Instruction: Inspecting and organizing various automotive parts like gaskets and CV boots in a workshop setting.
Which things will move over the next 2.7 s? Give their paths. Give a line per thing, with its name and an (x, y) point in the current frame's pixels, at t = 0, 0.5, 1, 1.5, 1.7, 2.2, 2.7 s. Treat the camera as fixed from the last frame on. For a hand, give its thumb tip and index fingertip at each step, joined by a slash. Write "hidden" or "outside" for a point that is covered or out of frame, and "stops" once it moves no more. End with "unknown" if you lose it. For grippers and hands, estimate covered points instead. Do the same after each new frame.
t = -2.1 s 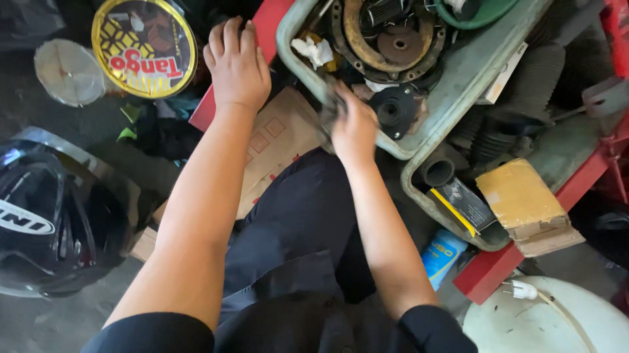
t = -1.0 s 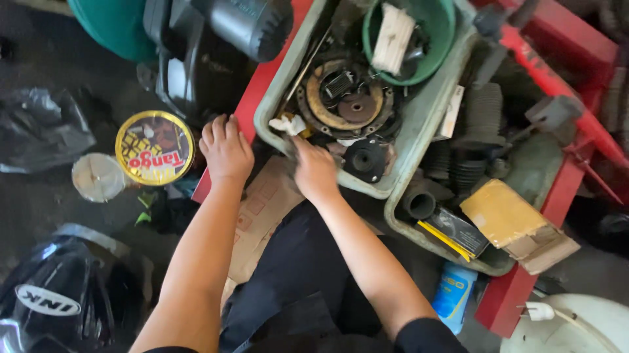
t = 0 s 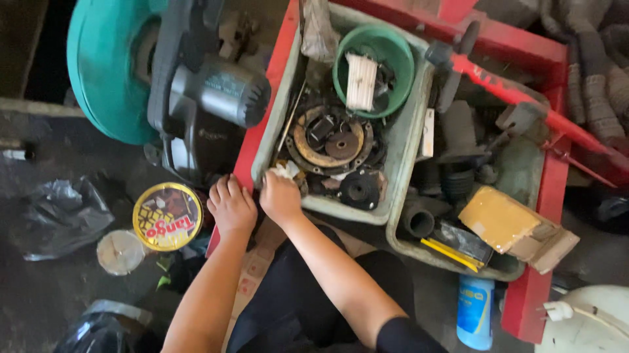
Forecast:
dirty gray rag: (267, 179) (349, 215) (373, 217) (389, 194) (388, 192) (393, 158) hidden
left hand: (245, 189)/(231, 176) (244, 186)/(231, 175) (243, 180)/(230, 171) (248, 174)/(235, 168) (248, 174)/(237, 167) (248, 175)/(238, 166) (244, 172)/(234, 163)
right hand: (266, 181)/(267, 176) (360, 204)/(363, 196) (387, 215)/(388, 203) (381, 203)/(385, 188) (383, 202)/(391, 185) (398, 158)/(411, 141) (403, 115)/(417, 97)

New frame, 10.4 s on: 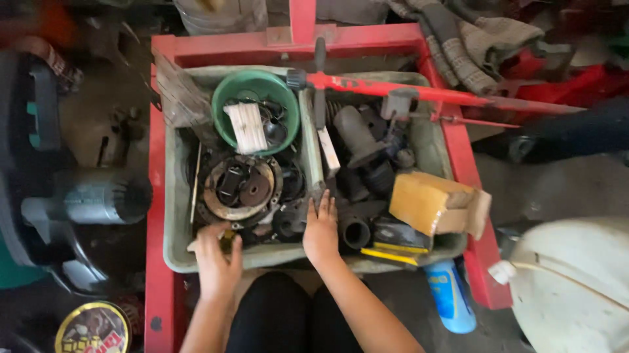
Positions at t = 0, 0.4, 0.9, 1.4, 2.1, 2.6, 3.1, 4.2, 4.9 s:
dirty gray rag: (320, 194) (300, 148) (301, 189) (325, 271) (302, 232) (303, 148) (311, 212) (305, 139) (317, 224)
left hand: (236, 239)/(222, 227) (219, 233)/(208, 224) (224, 227)/(206, 224) (219, 224)/(204, 221) (222, 227)/(204, 224) (222, 227)/(207, 221) (223, 226)/(209, 222) (225, 226)/(211, 220) (228, 226)/(217, 220)
right hand: (314, 218)/(312, 197) (308, 158)/(304, 136) (314, 203)/(303, 188) (355, 289)/(333, 263) (314, 228)/(309, 210) (315, 156)/(311, 140) (314, 229)/(310, 216) (311, 153)/(307, 143) (323, 243)/(320, 233)

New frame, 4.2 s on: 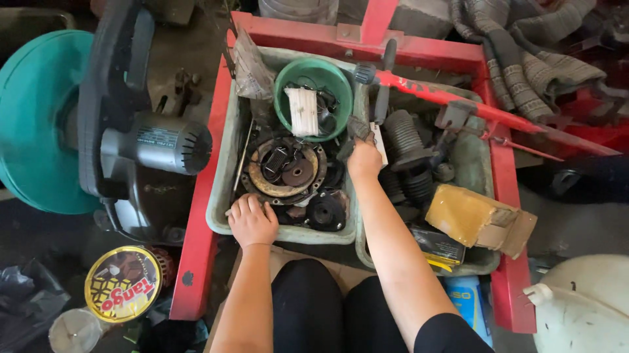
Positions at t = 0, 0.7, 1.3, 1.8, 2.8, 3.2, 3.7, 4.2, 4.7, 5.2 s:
dirty gray rag: (354, 135) (356, 218) (356, 172) (357, 159) (355, 188) (354, 144) (356, 201) (353, 212) (354, 158) (353, 212)
left hand: (267, 204)/(255, 196) (270, 205)/(261, 197) (270, 207)/(266, 201) stops
right hand: (357, 150)/(355, 140) (358, 238)/(357, 228) (361, 184)/(359, 173) (365, 172)/(361, 162) (359, 205)/(357, 193) (359, 158)/(357, 154) (360, 217)/(359, 213) (359, 228)/(358, 218) (360, 170)/(358, 162) (357, 229)/(357, 221)

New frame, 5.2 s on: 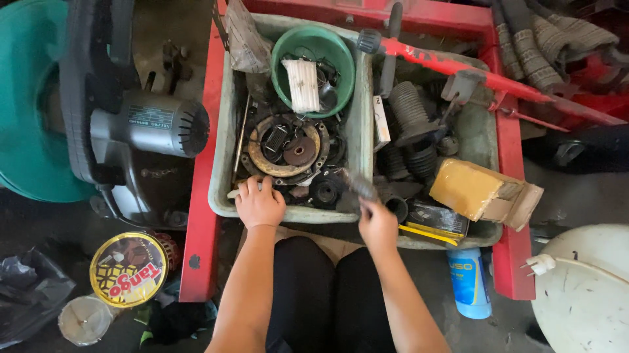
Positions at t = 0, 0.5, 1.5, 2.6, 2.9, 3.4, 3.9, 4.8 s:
dirty gray rag: (358, 189) (355, 186) (357, 145) (354, 157) (366, 187) (333, 185) (345, 177) (326, 170)
small brown and yellow grinding disc: (299, 151) (299, 151) (299, 148) (283, 171) (307, 189) (320, 193) (317, 182) (302, 180)
left hand: (273, 191)/(269, 181) (273, 189)/(268, 178) (298, 168)/(288, 154) (259, 180)/(256, 179) (284, 194)/(275, 191) (301, 200)/(297, 198) (293, 192)/(292, 192) (277, 188)/(272, 188)
right hand: (361, 206)/(362, 198) (360, 201)/(359, 191) (353, 153)/(353, 152) (361, 170)/(358, 162) (374, 191)/(375, 175) (332, 193)/(327, 185) (348, 183)/(346, 172) (314, 193)/(322, 182)

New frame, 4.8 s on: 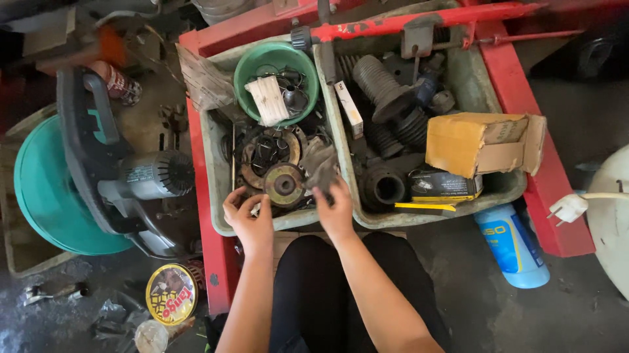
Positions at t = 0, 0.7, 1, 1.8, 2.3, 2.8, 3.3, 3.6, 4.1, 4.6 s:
dirty gray rag: (320, 167) (289, 185) (288, 186) (317, 174) (335, 172) (334, 173) (339, 169) (338, 172) (385, 169) (458, 180)
small brown and yellow grinding disc: (284, 185) (277, 198) (274, 204) (285, 191) (276, 176) (290, 151) (284, 151) stops
left hand: (268, 198)/(266, 199) (271, 205)/(268, 196) (260, 198)/(258, 196) (266, 196)/(262, 196) (258, 184)/(255, 186) (275, 158)/(273, 161) (281, 179)/(268, 172) (295, 196)/(276, 188) (307, 189)/(286, 173) (404, 187)/(394, 160)
right hand: (314, 192)/(320, 180) (302, 208)/(284, 191) (305, 209)/(289, 203) (320, 206)/(301, 189) (340, 182)/(346, 163) (341, 180)/(349, 173) (345, 178)/(354, 170) (345, 179)/(353, 170) (394, 176)/(404, 167) (475, 192)/(483, 182)

